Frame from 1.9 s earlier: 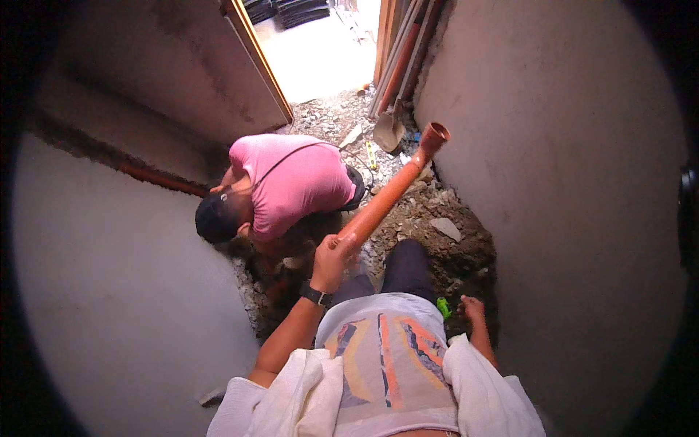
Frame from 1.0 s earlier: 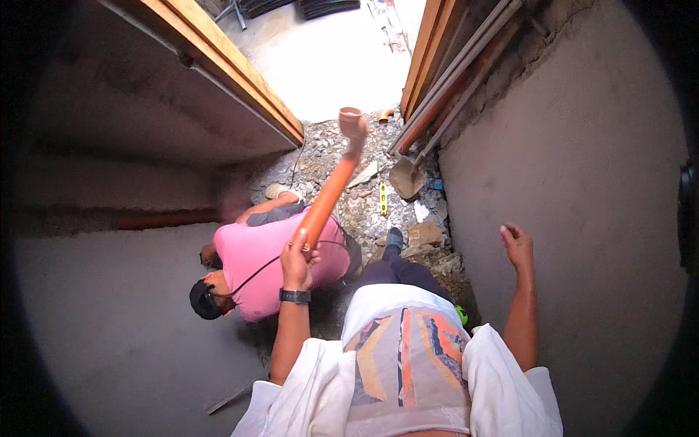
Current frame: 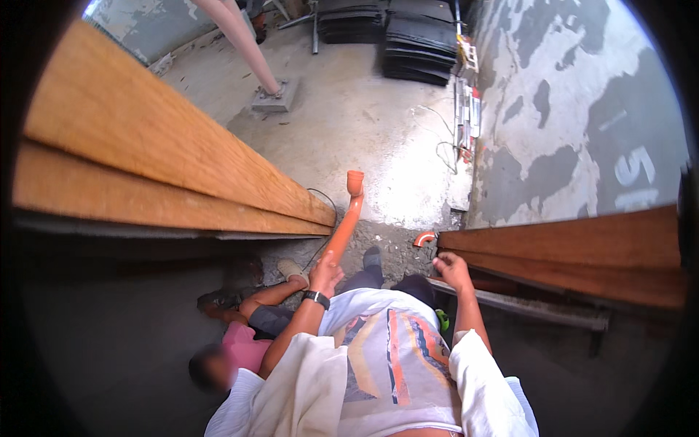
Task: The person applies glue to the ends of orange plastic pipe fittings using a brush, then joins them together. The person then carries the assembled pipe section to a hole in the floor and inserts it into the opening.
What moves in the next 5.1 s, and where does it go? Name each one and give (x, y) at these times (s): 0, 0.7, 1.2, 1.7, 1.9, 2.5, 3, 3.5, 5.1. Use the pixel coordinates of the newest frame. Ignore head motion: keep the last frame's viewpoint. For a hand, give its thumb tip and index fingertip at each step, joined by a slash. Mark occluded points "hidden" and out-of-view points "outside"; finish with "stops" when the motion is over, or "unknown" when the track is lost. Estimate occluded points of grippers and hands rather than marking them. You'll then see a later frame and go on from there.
long orange pipe with angled joint: (343, 234) (322, 166) (303, 174) (291, 159) (289, 166) (289, 160) (274, 145) (221, 144) (183, 99)
orange elbow fitting: (355, 182) (312, 127) (287, 143) (273, 132) (262, 148) (263, 162) (257, 148) (209, 150) (189, 111)
left hand: (329, 252)/(330, 257) (331, 175)/(334, 185) (317, 173)/(318, 190) (302, 161)/(304, 172) (298, 178)/(301, 183) (295, 163)/(305, 167) (270, 153)/(279, 151) (221, 143)/(228, 141) (185, 96)/(185, 95)
right hand: (435, 261)/(439, 258) (433, 147)/(437, 147) (401, 97)/(406, 101) (369, 60)/(375, 64) (345, 56)/(350, 58) (263, 70)/(268, 69) (222, 72)/(227, 72) (201, 82)/(205, 81) (79, 226)/(84, 227)

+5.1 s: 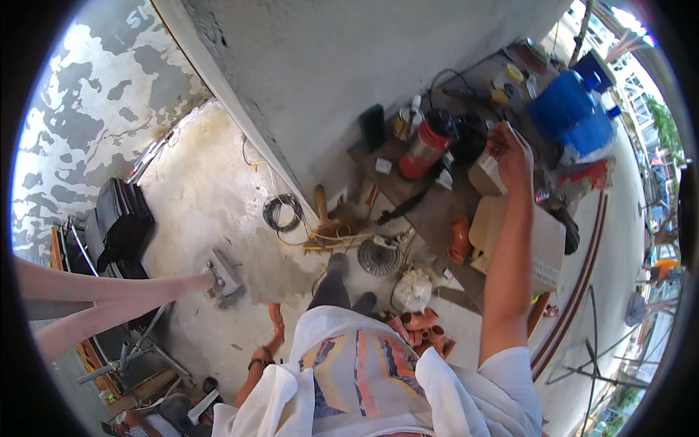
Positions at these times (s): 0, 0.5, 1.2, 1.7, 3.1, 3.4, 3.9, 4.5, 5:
long orange pipe with angled joint: (275, 342) (266, 331) (253, 315) (263, 288) (409, 398) (410, 396) stops
orange elbow fitting: (275, 314) (285, 313) (268, 281) (298, 271) (389, 409) (388, 400) stops
small glue can with yellow label: (402, 127) (402, 127) (421, 95) (548, 138) (348, 408) (351, 394) (347, 388) (353, 392) (353, 392)
round metal can lid: (406, 116) (406, 116) (428, 81) (563, 124) (348, 411) (351, 396) (346, 389) (351, 393) (351, 393)
small black-handled brush: (415, 108) (415, 108) (439, 80) (558, 161) (341, 408) (348, 397) (346, 390) (350, 404) (356, 400)
left hand: (267, 339)/(269, 345) (289, 294)/(290, 298) (274, 271)/(275, 269) (254, 286)/(250, 289) (408, 398)/(416, 391) (418, 403)/(425, 398) (422, 410)/(426, 406) stops
right hand: (507, 124)/(495, 127) (402, 122)/(415, 122) (417, 96)/(435, 105) (542, 143)/(562, 160) (338, 395)/(332, 403) (341, 381)/(339, 389) (338, 375)/(332, 387) (344, 388)/(338, 388) (346, 379)/(338, 388)

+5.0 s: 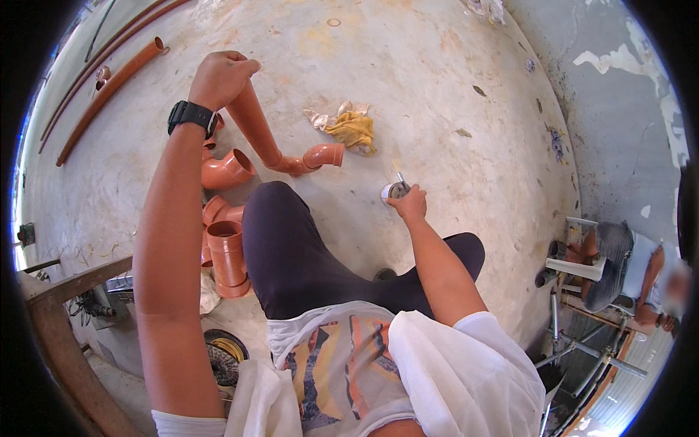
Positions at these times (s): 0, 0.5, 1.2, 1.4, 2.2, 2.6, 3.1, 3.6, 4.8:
long orange pipe with angled joint: (255, 127) (258, 123) (264, 119) (266, 120) (253, 132) (260, 144) (271, 158) (273, 144) (286, 126)
orange elbow fitting: (324, 155) (326, 153) (330, 149) (330, 150) (321, 155) (321, 161) (326, 139) (371, 129) (323, 67)
small black-handled brush: (402, 181) (403, 173) (404, 175) (407, 175) (400, 182) (359, 180) (359, 180) hidden (410, 193)
left hand: (257, 64)/(246, 70) (262, 57)/(251, 66) (273, 52)/(263, 56) (277, 53)/(267, 58) (252, 74)/(248, 77) (275, 86)/(271, 84) (282, 95)/(281, 90) (309, 99)/(297, 98) (304, 73)/(292, 44)
right hand: (387, 202)/(413, 191) (388, 200)/(415, 189) (387, 198)/(413, 188) (388, 191)/(414, 187) (390, 192)/(406, 185) (332, 169)/(326, 150) (335, 149)/(331, 137) (363, 147)/(367, 132) (404, 201)/(414, 198)

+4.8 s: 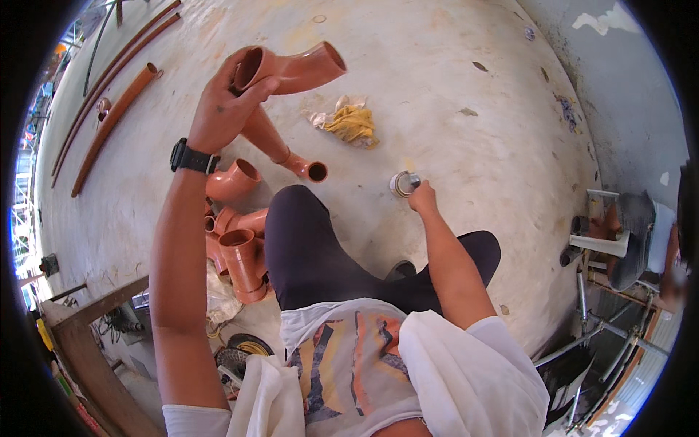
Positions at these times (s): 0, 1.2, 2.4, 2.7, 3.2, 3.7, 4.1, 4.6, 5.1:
long orange pipe with angled joint: (265, 137) (250, 142) (258, 139) (256, 140) (253, 141) (247, 141) (252, 142) (264, 158) (284, 179)
orange elbow fitting: (291, 72) (264, 72) (280, 66) (283, 65) (274, 66) (263, 68) (269, 65) (300, 63) (328, 73)
round metal can lid: (407, 182) (435, 173) (469, 197) stops
small black-handled brush: (415, 181) (450, 169) (409, 186) (416, 186) (412, 186) (415, 186) (416, 187) (412, 184) (328, 169)
left hand: (270, 82)/(257, 56) (244, 80)/(231, 59) (261, 70)/(250, 50) (267, 67)/(254, 50) (257, 70)/(246, 52) (250, 71)/(240, 54) (257, 67)/(246, 50) (296, 68)/(277, 49) (329, 81)/(303, 55)
right hand: (411, 190)/(422, 185) (439, 168)/(437, 175) (418, 186)/(418, 186) (429, 186)/(428, 186) (426, 187)/(426, 187) (427, 186)/(431, 186) (428, 187)/(431, 186) (426, 185)/(429, 183) (344, 165)/(348, 165)

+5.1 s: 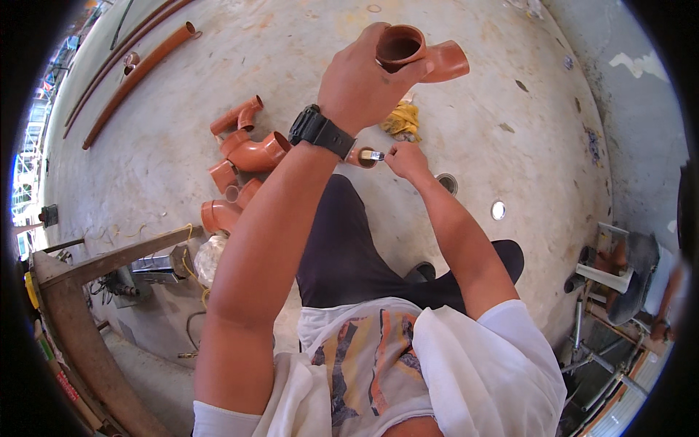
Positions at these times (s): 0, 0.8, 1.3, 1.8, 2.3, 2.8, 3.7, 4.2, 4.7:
long orange pipe with angled joint: (356, 155) (340, 155) (338, 160) (340, 159) (343, 159) (346, 159) (375, 134) (389, 135) (395, 139)
orange elbow fitting: (426, 60) (410, 48) (408, 45) (408, 22) (410, 28) (414, 34) (462, 104) (482, 115) (483, 129)
small black-handled brush: (378, 156) (374, 157) (373, 157) (377, 156) (381, 155) (385, 153) (450, 190) (473, 196) (525, 181)
left hand: (429, 67)/(399, 34) (417, 45)/(389, 26) (419, 38)/(397, 23) (414, 13)/(389, 7) (416, 15)/(386, 10) (427, 26)/(398, 15) (458, 108)/(459, 71) (476, 117)/(482, 83) (474, 136)/(490, 95)
right hand: (390, 156)/(393, 157) (385, 149)/(383, 147) (376, 146)/(379, 145) (374, 152)/(374, 150) (372, 140)/(375, 137) (395, 151)/(404, 146) (458, 191)/(459, 192) (485, 206)/(486, 206) (537, 198)/(536, 193)

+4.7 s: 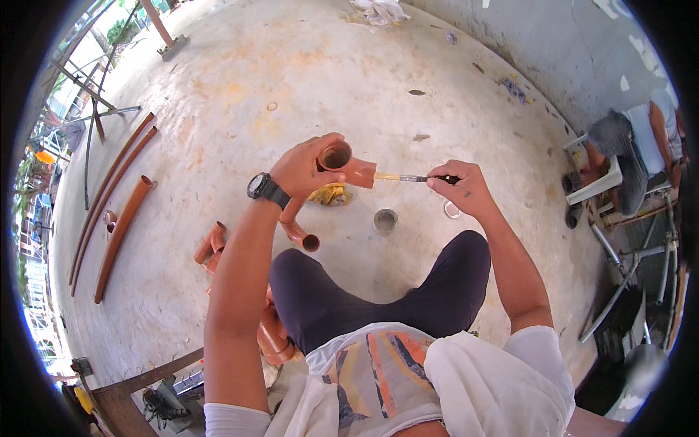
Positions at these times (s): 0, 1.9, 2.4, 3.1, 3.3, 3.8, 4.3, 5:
long orange pipe with angled joint: (289, 214) (269, 221) (269, 216) (272, 220) (273, 221) (271, 221) (263, 219) (259, 207)
orange elbow fitting: (348, 167) (314, 166) (313, 167) (306, 168) (305, 169) (293, 176) (277, 175) (259, 166)
small black-handled brush: (413, 178) (377, 171) (377, 168) (382, 151) (361, 164) (370, 158) (365, 182) (401, 216)
left hand: (342, 177)/(341, 138) (307, 173)/(303, 144) (305, 174)/(299, 144) (296, 187)/(291, 145) (295, 189)/(288, 147) (281, 197)/(275, 156) (267, 196)/(255, 155) (248, 186)/(234, 148)
right hand: (431, 184)/(431, 179) (397, 173)/(399, 171) (394, 173)/(394, 166) (400, 165)/(398, 155) (383, 176)/(381, 167) (388, 171)/(386, 164) (384, 189)/(380, 188) (419, 212)/(416, 210)

